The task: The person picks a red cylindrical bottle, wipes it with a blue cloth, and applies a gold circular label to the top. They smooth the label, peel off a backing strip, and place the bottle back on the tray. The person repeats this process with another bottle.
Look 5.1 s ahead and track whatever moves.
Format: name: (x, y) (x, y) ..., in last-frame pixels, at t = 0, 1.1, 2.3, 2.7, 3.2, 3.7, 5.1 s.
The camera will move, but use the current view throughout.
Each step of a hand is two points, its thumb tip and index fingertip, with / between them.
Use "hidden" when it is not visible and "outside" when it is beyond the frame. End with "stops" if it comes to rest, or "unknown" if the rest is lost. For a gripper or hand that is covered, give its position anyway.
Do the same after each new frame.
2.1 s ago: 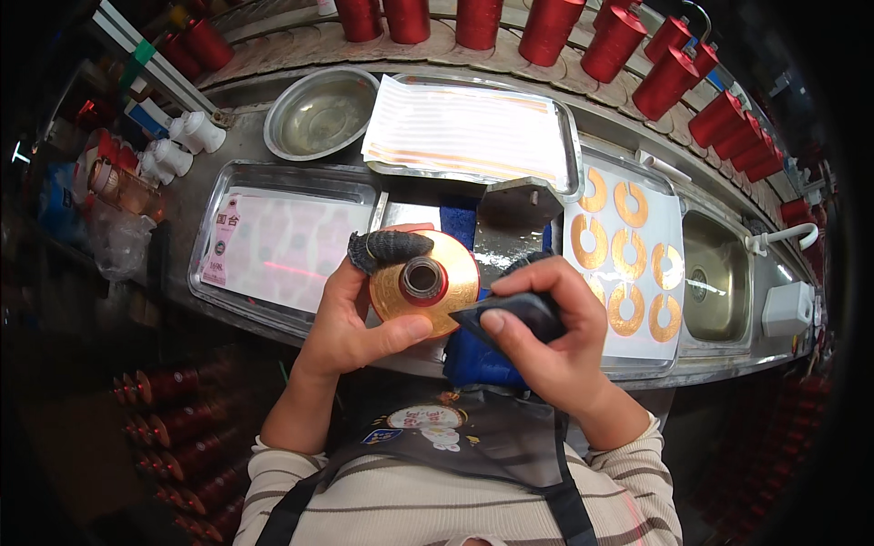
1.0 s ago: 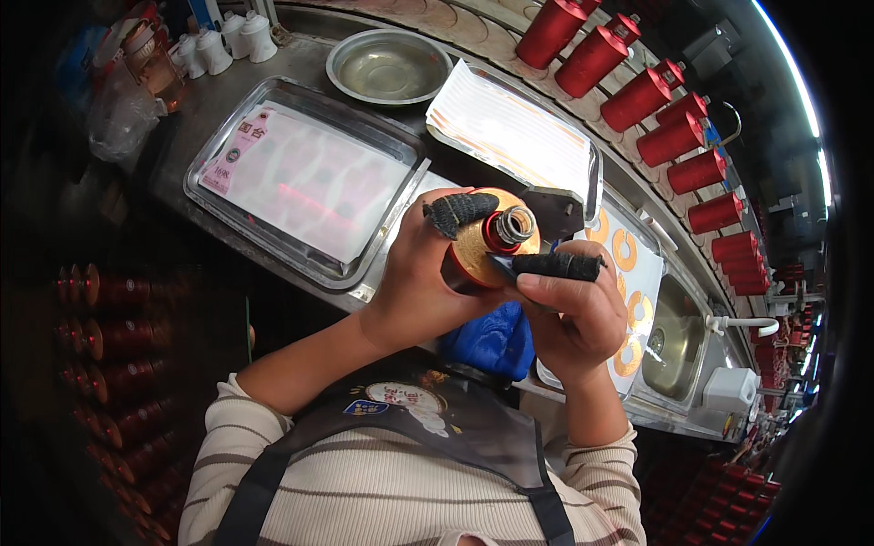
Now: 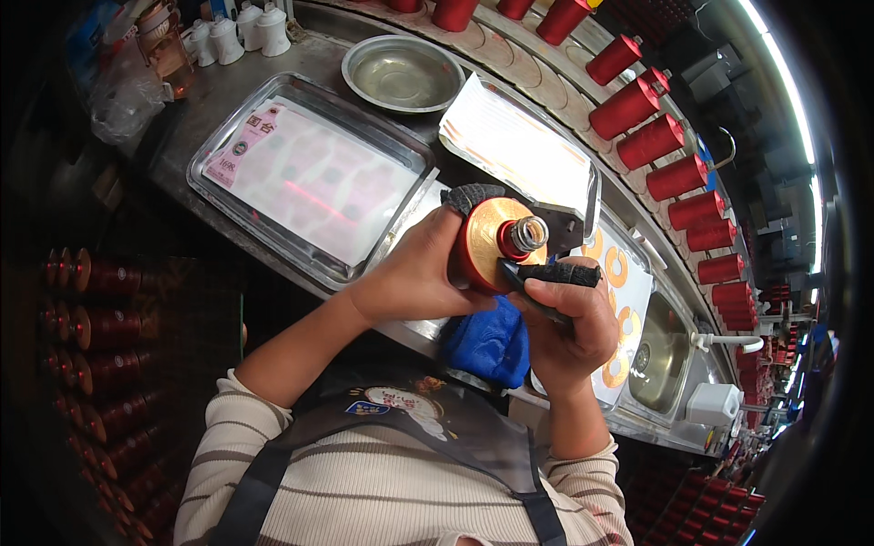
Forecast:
red cylindrical bottle: (489, 250) (490, 248) (482, 251) (465, 253) (467, 253) (469, 255) (516, 311)
dark blue scraper: (541, 283) (542, 280) (552, 276) (548, 217) (532, 193) (510, 319) (560, 390)
left hand: (493, 302)/(488, 204) (498, 300)/(489, 199) (493, 293)/(484, 210) (453, 305)/(476, 201) (448, 309)/(468, 202) (474, 305)/(473, 217) (553, 293)/(519, 243)
right hand: (510, 293)/(530, 284) (513, 283)/(535, 274) (547, 257)/(560, 248) (532, 202)/(543, 192) (510, 179)/(521, 165) (489, 337)/(486, 325) (570, 364)/(558, 370)

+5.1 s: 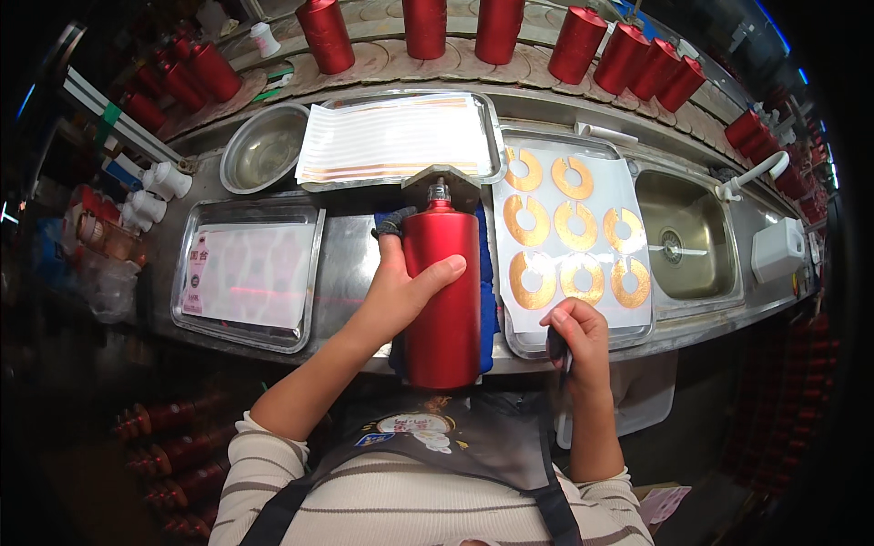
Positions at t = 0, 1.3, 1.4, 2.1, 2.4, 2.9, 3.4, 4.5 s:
dark blue scraper: (557, 347) (568, 545) (569, 545) outside outside outside (689, 506) (625, 438)
stack of gold ring decal sheets: hidden (586, 533) (586, 533) (589, 544) outside outside (722, 412) (638, 367)
left hand: (462, 256)/(420, 225) (377, 178)/(388, 181) (379, 178)/(390, 181) (391, 181)/(401, 183) (378, 182)/(388, 181) (349, 182)/(355, 172) (502, 405)/(532, 346) (619, 414)/(619, 332)
right hand: (553, 313)/(545, 326) outside/(572, 545) outside/(574, 545) outside outside outside (716, 484)/(716, 480) (637, 400)/(625, 403)

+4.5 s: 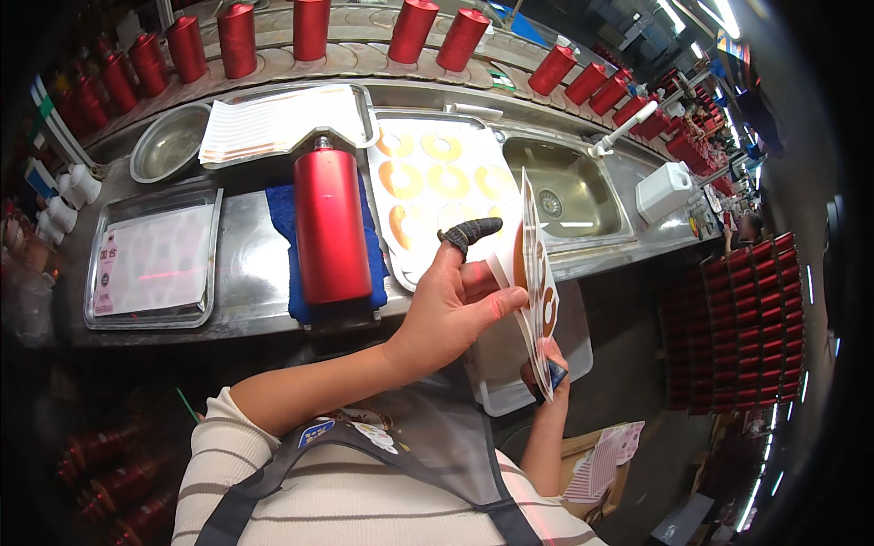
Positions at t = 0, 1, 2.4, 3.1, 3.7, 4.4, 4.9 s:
dark blue scraper: (553, 373) (653, 268) (435, 298) hidden hidden hidden hidden
stack of gold ring decal sheets: (534, 284) (599, 214) (551, 173) stops
transparent label with gold lettering: (108, 273) (108, 273) (108, 273) (108, 273) (108, 273) (143, 263) (161, 248)
left hand: (520, 293)/(494, 228) (264, 205)/(244, 168) (335, 238)/(295, 209) (330, 253)/(301, 205) (155, 253)/(151, 243) (173, 253)/(165, 243) (171, 246)/(165, 223)
right hand: (551, 334)/(540, 340) (654, 234)/(652, 233) (398, 279)/(399, 212) (359, 319)/(368, 216) (407, 284)/(418, 206) (403, 266)/(407, 203) (417, 273)/(417, 215)

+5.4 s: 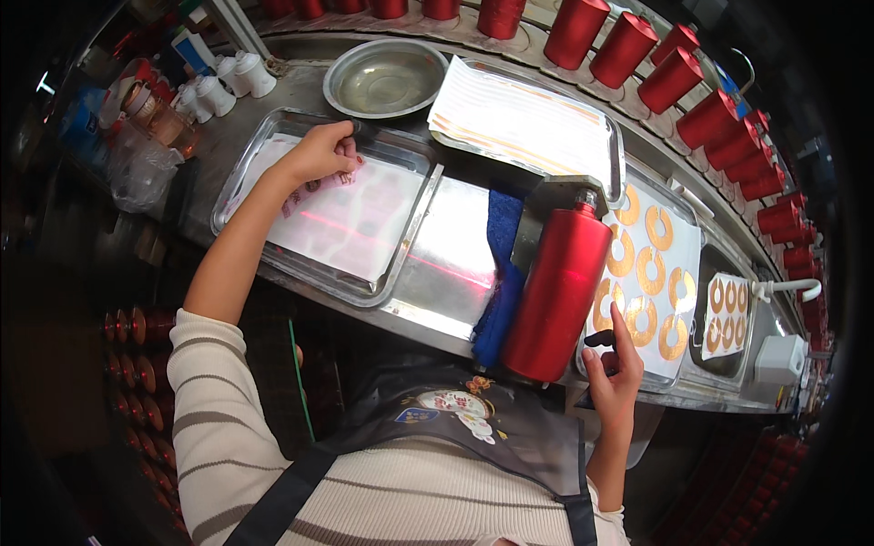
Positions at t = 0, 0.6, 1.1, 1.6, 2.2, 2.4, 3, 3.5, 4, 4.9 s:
transparent label with gold lettering: (317, 186) (409, 248) (587, 325) (564, 298) stops
left hand: (351, 167)/(349, 150) (386, 257)/(385, 207) (601, 266)/(604, 230) (553, 228)/(562, 176) (540, 347)/(555, 250) (542, 343)/(557, 247) (535, 362)/(559, 264) (537, 357)/(561, 260) (532, 364)/(554, 258) (533, 364)/(556, 262)
right hand: (585, 356)/(611, 306) (548, 364)/(584, 303) (576, 360)/(598, 313) (537, 352)/(567, 292) (557, 332)/(594, 261) (558, 305)/(593, 232) (546, 326)/(576, 253) (549, 328)/(577, 258) (545, 353)/(576, 273) (543, 354)/(576, 275)

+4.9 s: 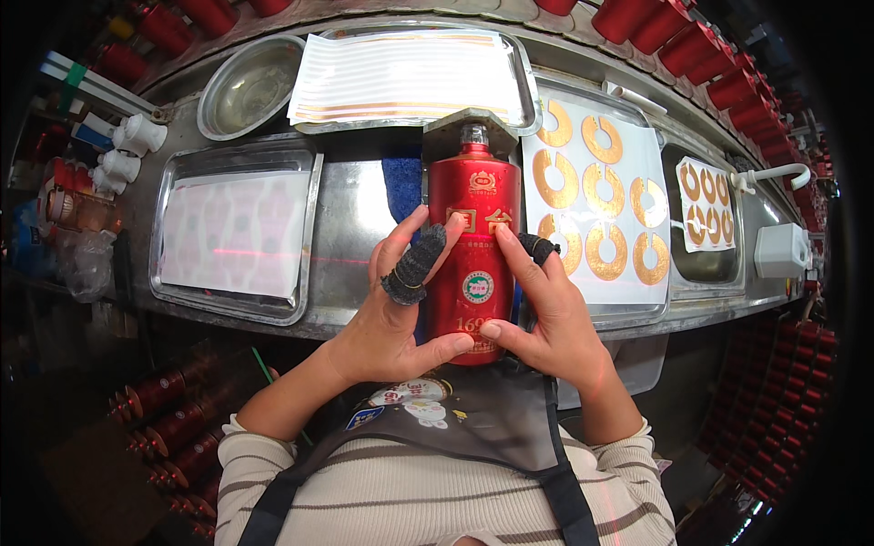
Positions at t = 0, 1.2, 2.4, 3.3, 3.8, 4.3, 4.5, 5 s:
dark blue scraper: hidden hidden (538, 310) hidden hidden hidden (591, 241) (525, 130)
left hand: (471, 344)/(457, 226) (471, 338)/(458, 218) (460, 330)/(450, 213) (470, 332)/(457, 210) (470, 329)/(456, 206) (466, 336)/(445, 207) (463, 346)/(422, 210) (467, 354)/(428, 216)
right hand: (482, 330)/(495, 231) (479, 324)/(498, 216) (493, 326)/(500, 228) (483, 311)/(495, 209) (479, 310)/(498, 204) (503, 280)/(533, 188) (605, 212)/(585, 194) (503, 155)/(504, 122)

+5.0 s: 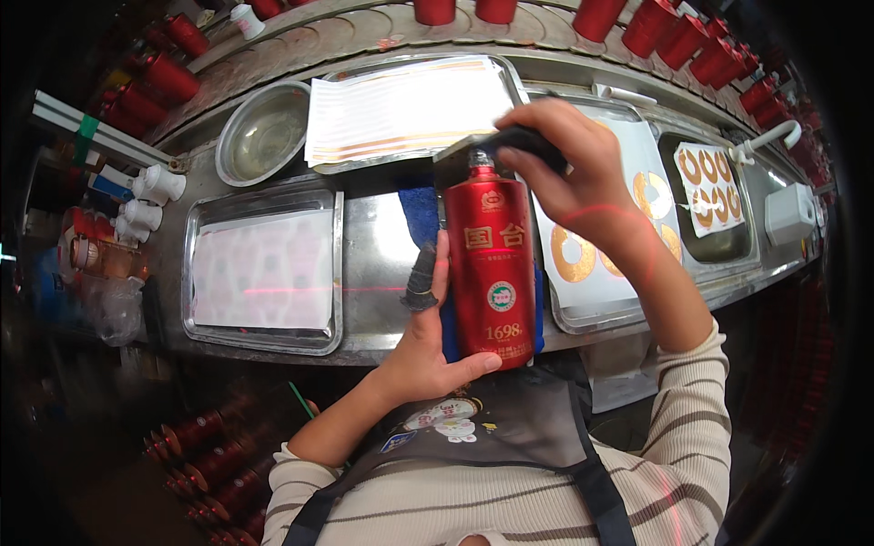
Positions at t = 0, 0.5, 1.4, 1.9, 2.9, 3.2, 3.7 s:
dark blue scraper: (523, 147) (523, 178) (534, 300) (536, 237) (519, 363) (531, 183) (556, 163)
transparent label with gold lettering: (500, 283) (494, 272) (490, 258) (500, 272) (521, 256) (523, 265) (506, 269)
left hand: (498, 362)/(447, 238) (492, 352)/(434, 233) (488, 339)/(441, 268) (506, 365)/(446, 267) (501, 340)/(451, 261) (512, 351)/(456, 269) (506, 364)/(453, 269)
right hand: (507, 173)/(504, 143) (517, 185)/(517, 175) (537, 281)/(550, 262) (538, 207)/(546, 189) (515, 388)/(499, 381) (514, 206)/(518, 191) (530, 194)/(539, 175)

